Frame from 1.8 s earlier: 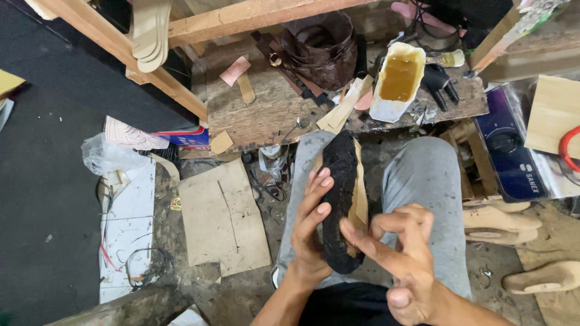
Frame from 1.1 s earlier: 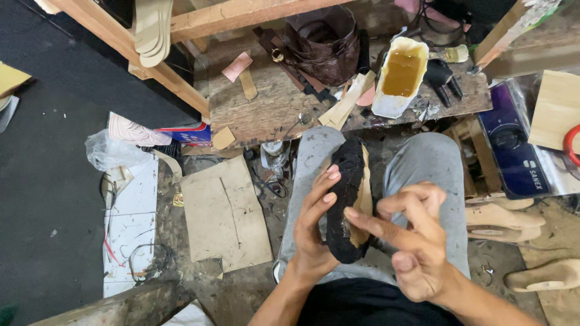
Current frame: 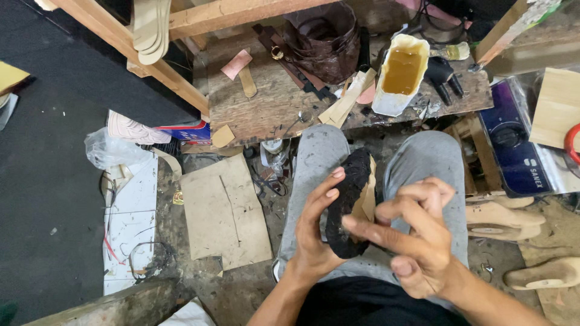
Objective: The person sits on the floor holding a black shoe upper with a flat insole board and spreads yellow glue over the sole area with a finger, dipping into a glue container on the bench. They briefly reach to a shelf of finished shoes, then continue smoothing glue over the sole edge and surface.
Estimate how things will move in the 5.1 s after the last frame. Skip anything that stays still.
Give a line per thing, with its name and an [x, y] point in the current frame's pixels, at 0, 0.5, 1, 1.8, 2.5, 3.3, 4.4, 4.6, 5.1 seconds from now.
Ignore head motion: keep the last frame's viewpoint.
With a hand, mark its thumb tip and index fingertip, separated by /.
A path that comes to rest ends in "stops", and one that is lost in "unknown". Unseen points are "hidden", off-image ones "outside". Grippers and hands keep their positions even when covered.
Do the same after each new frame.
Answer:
black shoe on a last with tan insole board: [352, 204] [352, 206] [358, 216] [357, 224] [359, 225] [360, 228] [360, 230] stops
left hand: [371, 232]/[336, 192] [373, 232]/[338, 192] [379, 253]/[344, 190] [381, 261]/[350, 189] [380, 261]/[352, 187] [381, 266]/[354, 193] [378, 273]/[356, 194] stops
right hand: [394, 266]/[355, 218] [393, 273]/[351, 226] [379, 257]/[359, 215] [381, 260]/[357, 215] [376, 257]/[358, 216] [375, 260]/[363, 224] [379, 264]/[362, 231] [377, 260]/[359, 232] [381, 245]/[364, 215]

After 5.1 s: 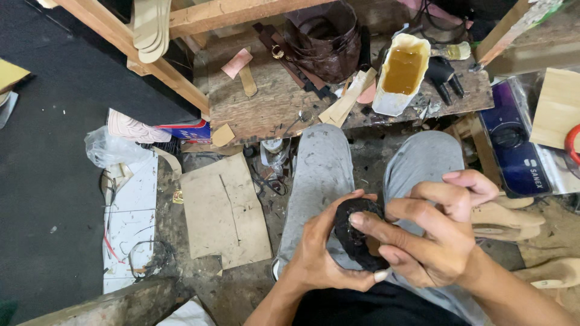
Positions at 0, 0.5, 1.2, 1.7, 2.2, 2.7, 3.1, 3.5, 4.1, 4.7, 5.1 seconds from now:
black shoe on a last with tan insole board: [362, 234] [357, 230] [338, 226] [334, 240] [332, 245] [341, 229] [356, 195] [349, 192] [337, 211] [352, 219] [356, 219]
left hand: [381, 274]/[358, 194] [377, 273]/[358, 189] [307, 249]/[355, 191] [296, 266]/[342, 212] [296, 263]/[339, 211] [324, 272]/[341, 184] [371, 225]/[346, 182] [370, 227]/[351, 189] [326, 238]/[307, 168] [359, 253]/[329, 182] [368, 253]/[338, 182]
right hand: [381, 246]/[364, 216] [385, 263]/[363, 226] [408, 279]/[379, 239] [413, 245]/[392, 216] [385, 248]/[369, 217] [457, 244]/[422, 211] [427, 260]/[401, 221] [408, 252]/[382, 220] [407, 100]/[408, 77] [425, 155]/[397, 153] [442, 225]/[374, 191]

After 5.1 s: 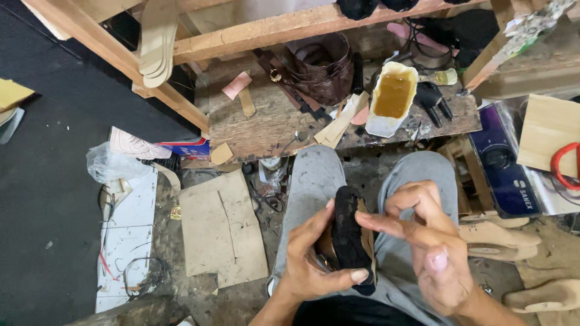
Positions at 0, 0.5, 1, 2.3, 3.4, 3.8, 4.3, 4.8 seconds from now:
black shoe on a last with tan insole board: [350, 239] [350, 240] [349, 242] [351, 255] [347, 247] stops
left hand: [362, 273]/[333, 201] [363, 274]/[334, 199] [362, 278]/[335, 199] [350, 272]/[335, 196] [354, 265]/[331, 191] [355, 270]/[334, 195] [354, 275]/[334, 198] [356, 276]/[335, 200]
right hand: [430, 247]/[366, 211] [399, 252]/[366, 208] [383, 259]/[362, 212] [368, 248]/[360, 218] [375, 240]/[360, 214] stops

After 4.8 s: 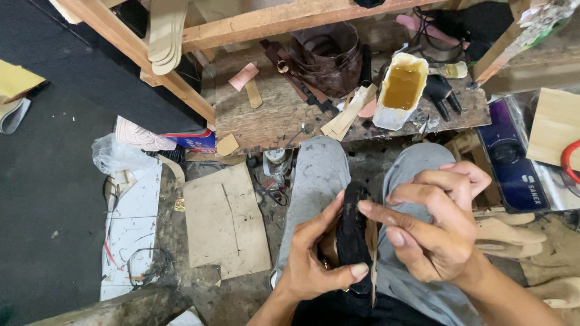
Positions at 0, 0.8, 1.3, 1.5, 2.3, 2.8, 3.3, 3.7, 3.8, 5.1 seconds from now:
black shoe on a last with tan insole board: [355, 242] [332, 239] [335, 248] [342, 246] [341, 245] [340, 247] [342, 248] [331, 247] [330, 248] [319, 246]
left hand: [363, 269]/[342, 194] [303, 252]/[336, 193] [297, 270]/[347, 216] [309, 272]/[342, 203] [319, 269]/[341, 200] [319, 269]/[333, 199] [315, 268]/[339, 197] [301, 263]/[328, 208] [297, 261]/[328, 212] [284, 251]/[342, 215]
right hand: [385, 233]/[369, 207] [393, 268]/[378, 234] [379, 276]/[367, 242] [375, 274]/[366, 241] [368, 259]/[359, 229] [365, 254]/[356, 223] [364, 265]/[355, 232] [365, 277]/[357, 238] [356, 275]/[348, 236] [357, 272]/[378, 264]

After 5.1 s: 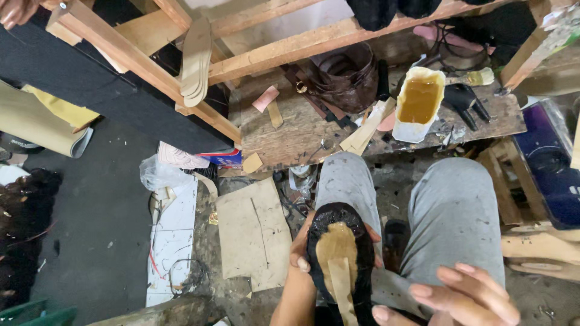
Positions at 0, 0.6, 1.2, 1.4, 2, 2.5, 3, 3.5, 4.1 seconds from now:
black shoe on a last with tan insole board: [340, 263] [353, 273] [359, 288] [345, 261] [349, 244] [373, 256] stops
left hand: [304, 267]/[363, 231] [315, 292]/[366, 245] [318, 305]/[364, 256] [311, 266]/[355, 214] [324, 247]/[338, 209] [365, 294]/[354, 221] [367, 295]/[355, 219] [363, 289]/[354, 219] [361, 287]/[355, 219]
right hand: [379, 291]/[402, 283] [418, 289]/[412, 259] outside/[569, 254] [525, 270]/[578, 210] [411, 129]/[431, 117] [449, 260]/[401, 207] [414, 264]/[390, 207] [411, 266]/[387, 213] [409, 267]/[388, 220]

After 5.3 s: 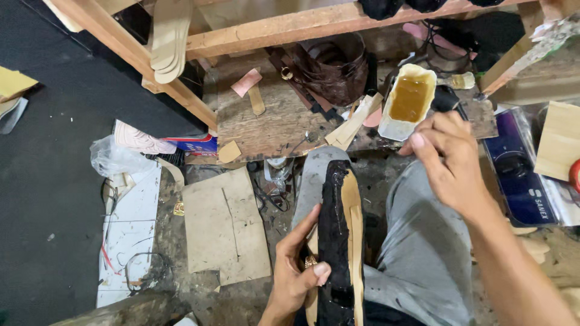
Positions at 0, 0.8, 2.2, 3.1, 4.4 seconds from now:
black shoe on a last with tan insole board: [339, 243] [351, 247] [349, 251] [328, 236] [348, 253]
left hand: [324, 267]/[317, 209] [340, 278]/[332, 212] [332, 270]/[335, 211] [297, 240]/[327, 209] [330, 262]/[334, 210]
right hand: [415, 145]/[407, 153] [433, 280]/[370, 225] [386, 275]/[366, 232] [409, 115]/[409, 106] [384, 268]/[367, 221]

